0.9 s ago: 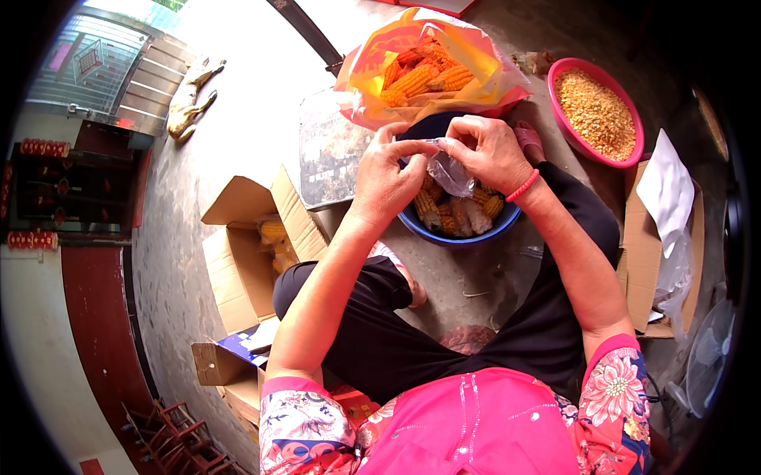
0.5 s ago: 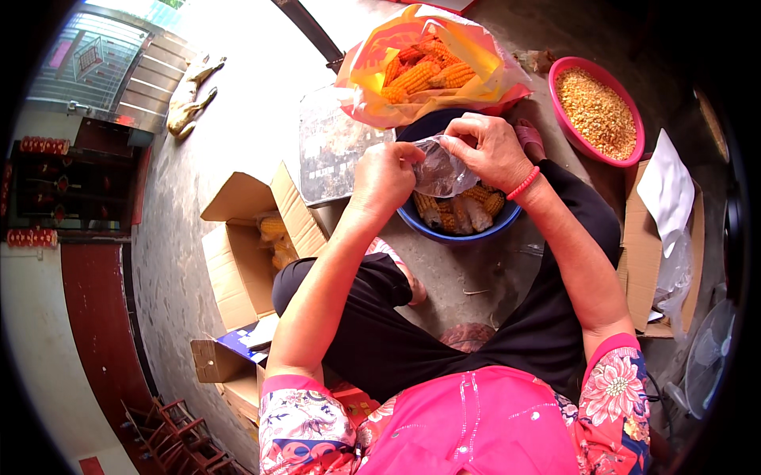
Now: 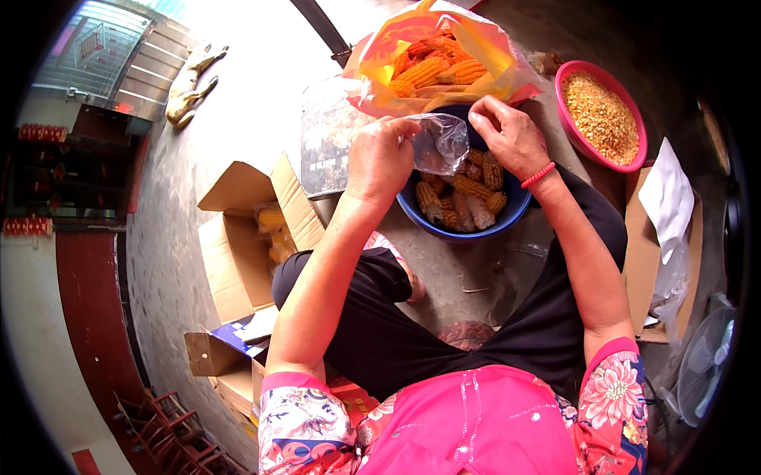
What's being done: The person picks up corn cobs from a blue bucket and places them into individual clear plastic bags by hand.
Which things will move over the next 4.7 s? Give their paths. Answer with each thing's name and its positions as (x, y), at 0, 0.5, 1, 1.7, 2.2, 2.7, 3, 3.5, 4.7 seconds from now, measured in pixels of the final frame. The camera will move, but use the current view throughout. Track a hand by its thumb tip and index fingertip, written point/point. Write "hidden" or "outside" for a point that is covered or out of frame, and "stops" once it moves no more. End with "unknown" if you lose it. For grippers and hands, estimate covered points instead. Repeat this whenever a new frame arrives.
clear plastic bag: (438, 144) (428, 161) (421, 165) (438, 172) (429, 155) (405, 82) (415, 95) (434, 129) (367, 133)
pale, mostly shelled corn cob: (480, 213) (465, 209) (463, 144) (458, 132) (444, 141) (462, 106) (463, 91) (437, 127) (365, 149)
left hand: (408, 137)/(415, 133) (400, 139)/(411, 126) (396, 144)/(406, 131) (421, 147)/(422, 128) (421, 139)/(433, 124) (450, 135)/(464, 125) (459, 138)/(478, 129) (399, 107)/(404, 95) (359, 122)/(364, 127)
right hand: (474, 119)/(476, 118) (474, 221)/(478, 212) (465, 167)/(462, 155) (461, 156)/(451, 124) (441, 159)/(443, 133) (463, 120)/(454, 114) (473, 107)/(460, 92) (461, 132)/(453, 97) (484, 114)/(474, 108)

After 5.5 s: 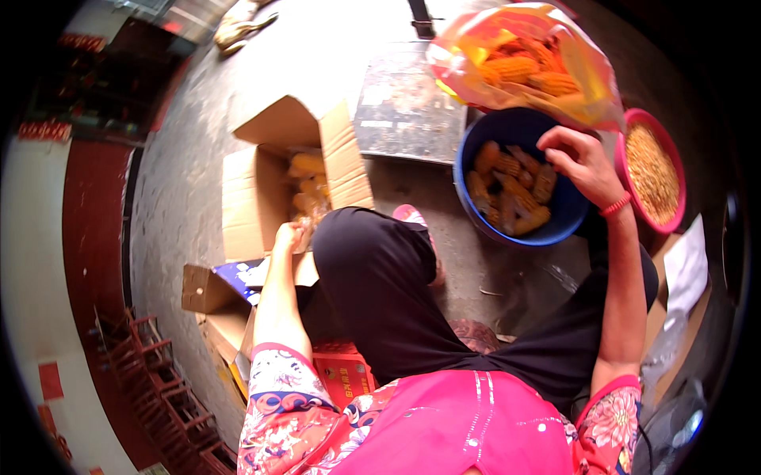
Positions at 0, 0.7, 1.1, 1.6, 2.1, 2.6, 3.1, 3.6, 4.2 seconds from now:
orange corn cob in clear plastic: (508, 211) (508, 211) (508, 211) (515, 215) (511, 212) (512, 182) (507, 164) (505, 182) (522, 181)
left hand: (311, 226)/(310, 226) (424, 124)/(426, 110) (502, 171)/(501, 153) (499, 183)/(499, 166) (496, 203)/(514, 174) (517, 171)/(516, 170) (519, 131)/(514, 142) (542, 149)/(534, 152) (552, 127)/(533, 106)
right hand: (557, 157)/(552, 154) (559, 171)/(555, 167) (534, 222)/(526, 219) (533, 225)/(531, 218) (514, 196)/(512, 194) (534, 167)/(539, 126) (522, 171)/(525, 169) (522, 169)/(516, 168) (538, 153)/(534, 166)

